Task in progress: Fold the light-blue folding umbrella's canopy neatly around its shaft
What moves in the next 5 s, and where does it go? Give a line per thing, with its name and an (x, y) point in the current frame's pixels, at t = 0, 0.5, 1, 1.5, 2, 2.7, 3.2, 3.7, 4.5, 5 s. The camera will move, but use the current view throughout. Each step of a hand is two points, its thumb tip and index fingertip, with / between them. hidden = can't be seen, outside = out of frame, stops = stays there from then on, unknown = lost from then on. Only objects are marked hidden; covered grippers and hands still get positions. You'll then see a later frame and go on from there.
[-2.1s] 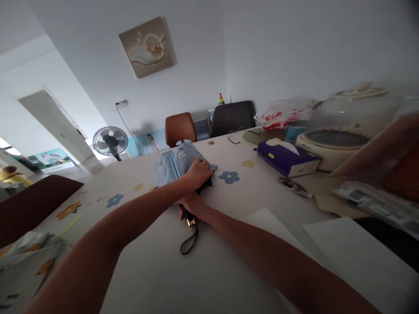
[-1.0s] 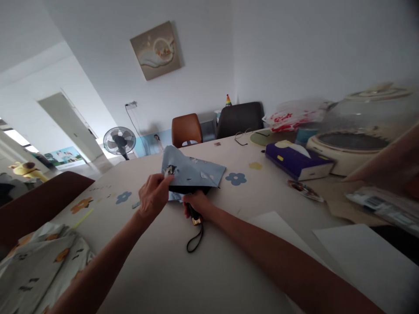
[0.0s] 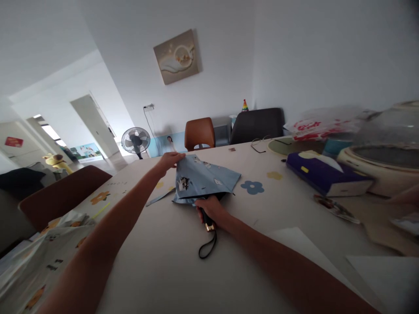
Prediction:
left hand: (187, 156)/(184, 160) (185, 151)/(183, 152) (173, 163)/(178, 158) (183, 155)/(182, 154) (179, 147)/(178, 147) (180, 159)/(183, 152) (183, 158)/(181, 159) (186, 154)/(182, 159) (183, 162)/(182, 161) (221, 192)/(226, 195)

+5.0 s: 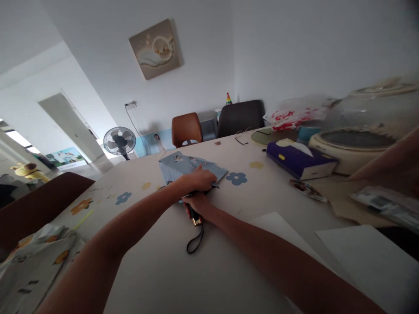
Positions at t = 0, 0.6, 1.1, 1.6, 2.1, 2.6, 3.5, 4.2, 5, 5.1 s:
light-blue folding umbrella: (189, 173) (187, 177) (195, 170) (187, 177) (180, 184) (182, 184) (181, 181) (183, 181) (189, 172) (192, 169)
left hand: (207, 186)/(212, 188) (189, 186)/(198, 185) (185, 191)/(193, 176) (186, 199)/(185, 175) (187, 198)/(188, 183) (187, 200)/(188, 185) (178, 193)/(182, 182) (176, 193)/(184, 191) (168, 189)/(173, 181) (172, 192)/(177, 185)
right hand: (182, 201)/(186, 203) (181, 199)/(184, 200) (194, 195)/(191, 185) (192, 198)/(189, 189) (181, 200)/(186, 204) (183, 192)/(184, 203) (185, 188)/(187, 198) (190, 186)/(188, 197) (192, 186)/(196, 190) (195, 184)/(199, 189)

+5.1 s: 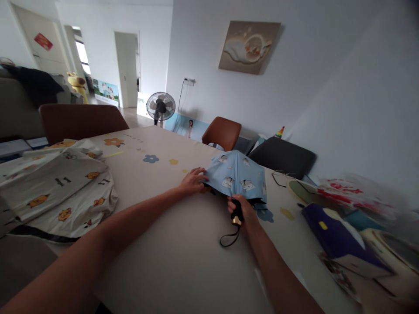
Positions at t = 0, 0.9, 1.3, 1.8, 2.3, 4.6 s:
light-blue folding umbrella: (235, 179) (222, 179) (221, 179) (220, 178) (223, 178) (246, 176)
left hand: (200, 184)/(208, 181) (193, 156)/(196, 154) (192, 153)/(195, 157) (181, 157)/(185, 156) (222, 195)/(228, 181) (228, 188)/(223, 170)
right hand: (231, 193)/(231, 199) (236, 203)/(237, 213) (234, 204)/(236, 214) (227, 200)/(228, 209) (222, 197)/(222, 205) (214, 197)/(208, 205)

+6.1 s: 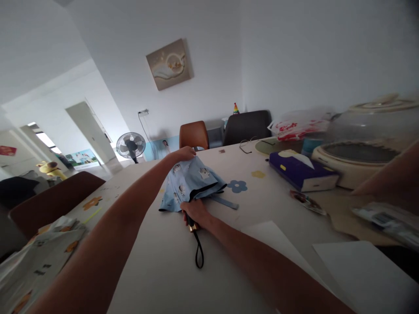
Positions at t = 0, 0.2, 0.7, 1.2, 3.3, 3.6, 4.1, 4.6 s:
left hand: (193, 157)/(198, 158) (194, 159)/(193, 161) (183, 148)/(183, 151) (206, 182)/(217, 185) (150, 189)/(150, 184) (175, 209)/(173, 197) (177, 203)/(182, 200) (178, 199)/(188, 196)

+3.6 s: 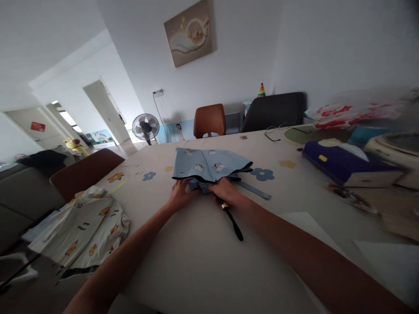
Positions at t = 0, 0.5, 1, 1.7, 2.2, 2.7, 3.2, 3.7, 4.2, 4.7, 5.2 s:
light-blue folding umbrella: (211, 169) (212, 169) (212, 169) (211, 170) (211, 171) (210, 172) (204, 169) (204, 170) (205, 168) (212, 158) (207, 157)
left hand: (196, 191)/(194, 180) (198, 185)/(203, 184) (204, 181)/(214, 179) (206, 172)/(211, 171) (207, 173)/(212, 172) (211, 174)/(214, 173) (166, 158)/(171, 163) (174, 160)/(176, 163) (172, 160)/(172, 159) unknown
right hand: (209, 189)/(209, 190) (208, 190)/(208, 190) (209, 191)/(210, 191) (208, 190)/(211, 190) (208, 179)/(208, 182) (208, 189)/(211, 191) (208, 188)/(212, 192) (208, 188)/(212, 190) (204, 188)/(208, 192) (198, 189)/(204, 198) (195, 193)/(199, 193)

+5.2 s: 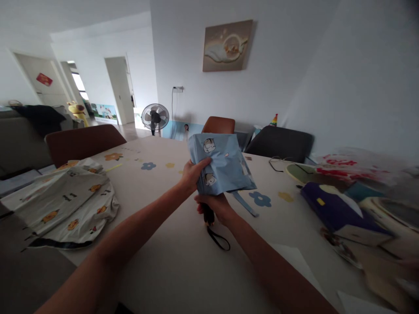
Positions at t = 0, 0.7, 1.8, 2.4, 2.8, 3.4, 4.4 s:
light-blue folding umbrella: (218, 167) (218, 172) (217, 184) (214, 179) (208, 179) (207, 177) (203, 177)
left hand: (211, 159)/(208, 158) (209, 161)/(208, 165) (222, 166)/(228, 170) (181, 163)/(188, 163) (165, 180)/(164, 178) (175, 178)/(172, 177) (184, 156)/(183, 159)

